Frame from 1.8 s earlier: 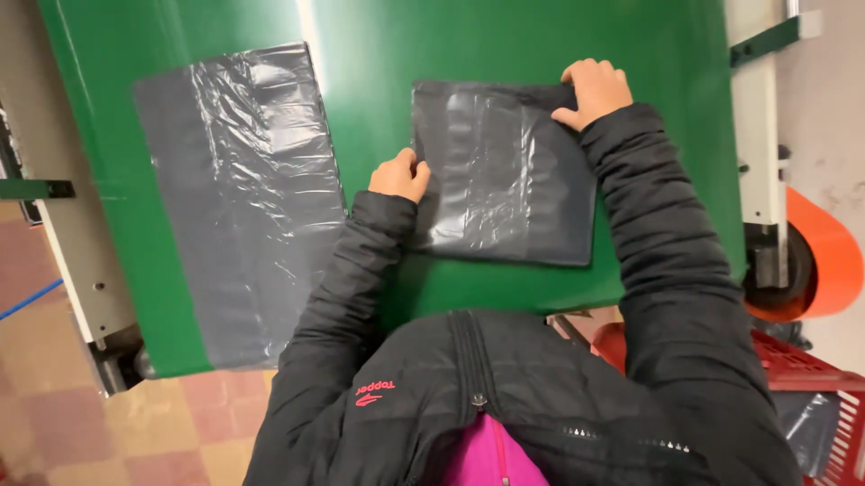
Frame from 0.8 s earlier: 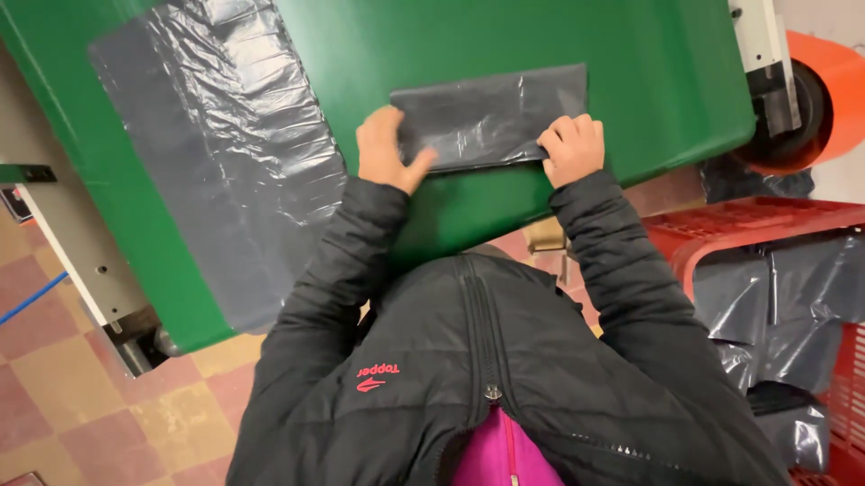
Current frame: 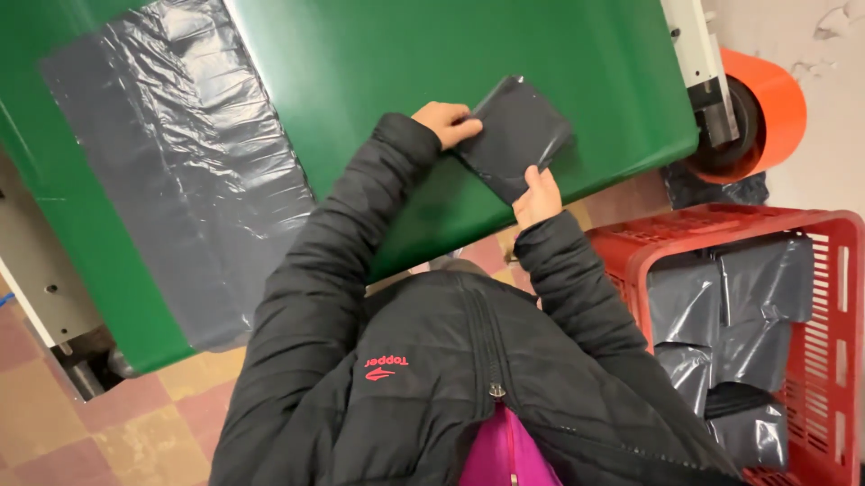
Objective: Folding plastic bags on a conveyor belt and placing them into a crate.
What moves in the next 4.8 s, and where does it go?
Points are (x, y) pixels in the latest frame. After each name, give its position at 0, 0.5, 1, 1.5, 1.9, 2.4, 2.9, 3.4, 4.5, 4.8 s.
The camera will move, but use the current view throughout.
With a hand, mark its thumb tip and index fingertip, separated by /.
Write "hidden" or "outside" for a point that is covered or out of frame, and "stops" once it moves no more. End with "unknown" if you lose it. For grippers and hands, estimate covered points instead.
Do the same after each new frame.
dark gray plastic bag: (514, 138) (483, 136) (407, 257) stops
dark gray plastic bag: (182, 169) (182, 169) (206, 191) (181, 208) (219, 201) (255, 204) (236, 196) (226, 218) (253, 220) (296, 219)
left hand: (474, 114)/(470, 124) (451, 108)/(430, 100) (113, 298)/(113, 304) (84, 316)/(79, 312) (108, 220)/(108, 202) (175, 194)/(157, 175) (258, 211)/(244, 183) (125, 230)/(139, 211) (214, 222)/(199, 229) (263, 212)/(245, 206)
right hand: (527, 165)/(518, 152) (528, 158)/(546, 144) (294, 299)/(247, 285) (268, 298)/(240, 287) (298, 196)/(280, 157) (279, 111)/(284, 96) (274, 129)/(269, 112) (274, 236)/(259, 236) (286, 233)/(280, 226) (336, 223)/(342, 208)

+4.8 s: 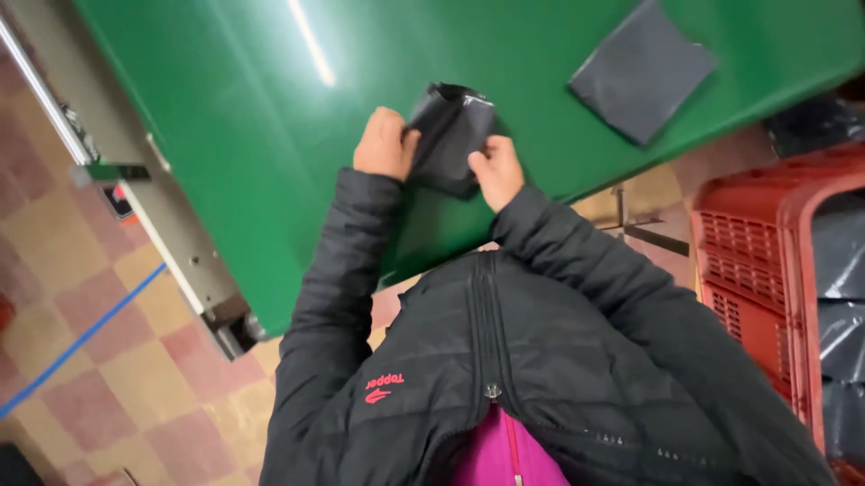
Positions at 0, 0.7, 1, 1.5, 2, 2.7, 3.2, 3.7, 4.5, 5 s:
dark gray plastic bag: (642, 73) (686, 60) (690, 82) outside hidden hidden hidden hidden hidden hidden
dark gray plastic bag: (449, 139) (712, 44) (719, 72) outside outside stops
dark gray plastic bag: hidden hidden hidden hidden hidden hidden outside outside (641, 2) (630, 22)
left hand: (418, 129)/(402, 121) (670, 24)/outside (690, 58)/(698, 34) (844, 154)/outside (680, 157)/(659, 156) (619, 172)/(599, 176) (636, 162)/(644, 118) (696, 133)/(705, 115) outside outside
right hand: (480, 150)/(484, 134) (711, 62)/(772, 25) (735, 74)/(831, 3) outside outside (713, 128)/(735, 106) (756, 112)/(751, 106) (772, 140)/(768, 118) outside outside

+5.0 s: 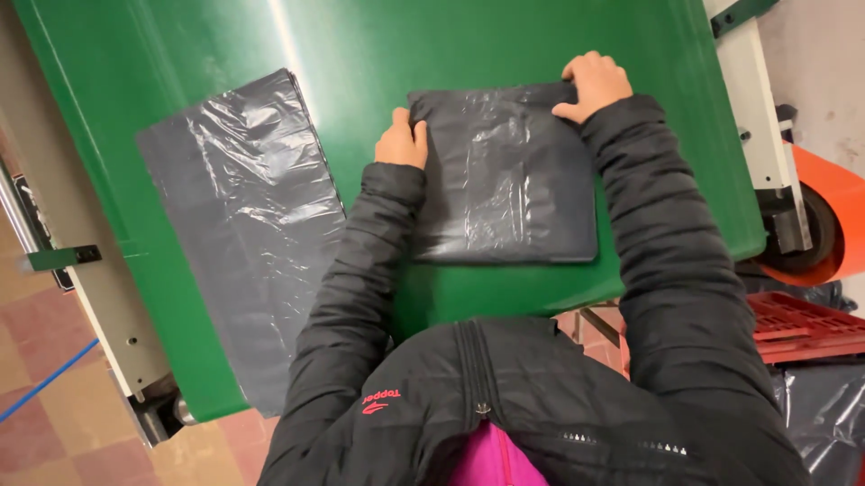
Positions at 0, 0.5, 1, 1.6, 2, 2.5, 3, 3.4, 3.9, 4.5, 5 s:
dark gray plastic bag: (503, 175) (498, 169) (481, 204) (460, 212) (475, 214) (466, 162) stops
dark gray plastic bag: (246, 229) (246, 229) (246, 229) (246, 229) (246, 229) (149, 122) (141, 109) (143, 76) (232, 56) (222, 88) (206, 137)
left hand: (424, 122)/(409, 119) (442, 144)/(476, 138) (423, 228)/(399, 197) (420, 213)/(430, 233) (444, 196)/(424, 192) (301, 242)/(280, 198) (154, 221)/(152, 195) (115, 93)/(117, 79) outside (233, 80)/(254, 76) (160, 147)/(157, 123)
right hand: (556, 108)/(568, 79) (553, 115)/(556, 107) (541, 230)/(532, 218) (466, 264)/(461, 255) (487, 243)/(489, 230) (343, 235)/(307, 207) (296, 216)/(266, 203) (341, 107)/(340, 96) outside (287, 35)/(292, 23) (292, 162)/(285, 160)

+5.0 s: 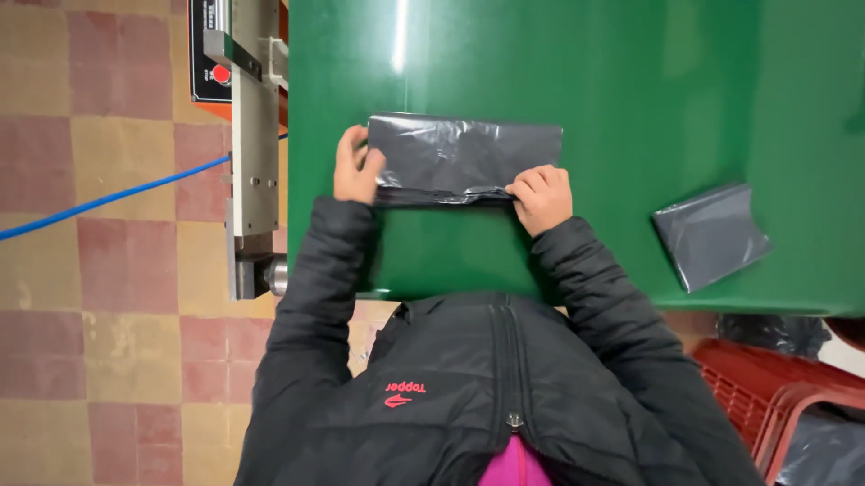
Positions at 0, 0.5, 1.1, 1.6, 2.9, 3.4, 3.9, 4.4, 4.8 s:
dark gray plastic bag: (711, 236) (711, 236) (711, 236) (711, 236) (837, 227) outside hidden hidden hidden
dark gray plastic bag: (464, 162) (453, 176) (475, 201) (613, 194) (808, 210) outside outside hidden hidden
left hand: (378, 155)/(372, 127) (411, 231)/(411, 227) (446, 190)/(429, 189) (580, 186)/(573, 176) (761, 183)/(770, 164) outside (822, 296)/(854, 287) (712, 275)/(688, 278) (685, 279)/(732, 237)
right hand: (514, 192)/(513, 190) (462, 241)/(446, 215) (494, 220)/(487, 208) (631, 199)/(650, 182) (812, 206)/outside outside (841, 418)/(855, 433) (794, 306)/(807, 291) (809, 260)/(793, 250)

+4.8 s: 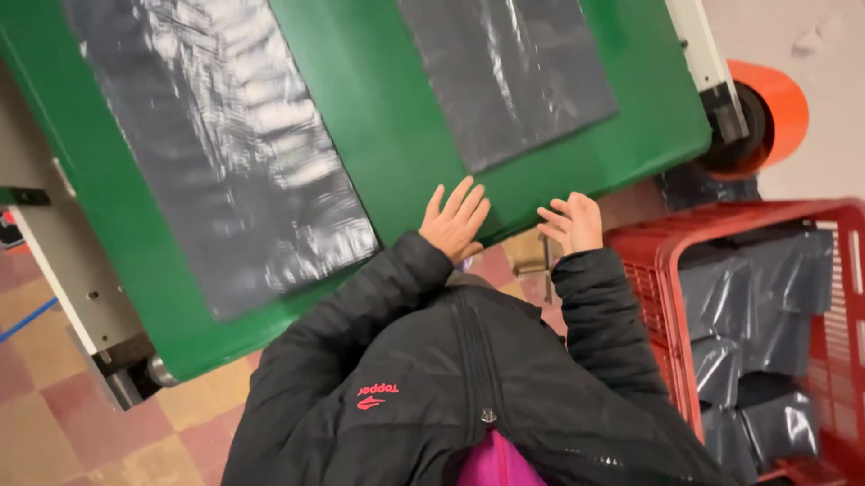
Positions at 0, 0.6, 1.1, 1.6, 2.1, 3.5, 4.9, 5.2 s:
dark gray plastic bag: (507, 68) (439, 105) (373, 148) (377, 136) (389, 133) (427, 167) (466, 183) (466, 183)
dark gray plastic bag: (223, 142) (223, 142) (223, 142) (223, 142) (223, 142) (223, 142) outside outside
left hand: (479, 250)/(485, 200) (466, 244)/(464, 237) (328, 112)/(329, 115) (324, 92)/(311, 90) (424, 151)/(426, 130) (394, 147)/(397, 165) (125, 298)/(123, 279) (79, 187)/(138, 194)
right hand: (576, 199)/(573, 195) (564, 218)/(575, 209) (488, 91)/(490, 77) (455, 70)/(459, 49) (459, 80)/(458, 65) (444, 203)/(443, 191) (237, 271)/(216, 260) (277, 187)/(268, 170)

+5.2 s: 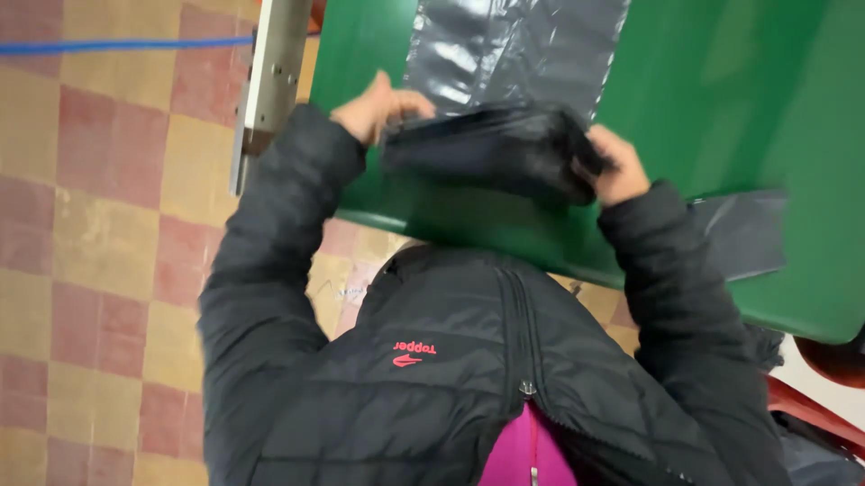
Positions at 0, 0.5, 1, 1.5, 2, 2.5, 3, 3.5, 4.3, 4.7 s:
dark gray plastic bag: (741, 235) (741, 235) (741, 235) (741, 235) (741, 235) (741, 235) (741, 235) (797, 69) (836, 284) (755, 373)
dark gray plastic bag: (500, 128) (526, 69) (536, 59) (570, 107) (541, 150) (546, 153) outside outside outside outside
left hand: (391, 90)/(430, 114) (446, 34)/(431, 28) (488, 56)/(509, 55) (461, 126)/(443, 80) (481, 203)/(476, 198) (492, 133)/(471, 125) (814, 65)/(803, 45) (829, 33)/(814, 10) outside outside
right hand: (572, 162)/(576, 140) (591, 30)/outside (579, 34)/(589, 20) (574, 145)/(575, 142) (496, 207)/(482, 180) (531, 169)/(524, 160) (844, 115)/outside (844, 80)/outside outside (815, 399)/(845, 415)

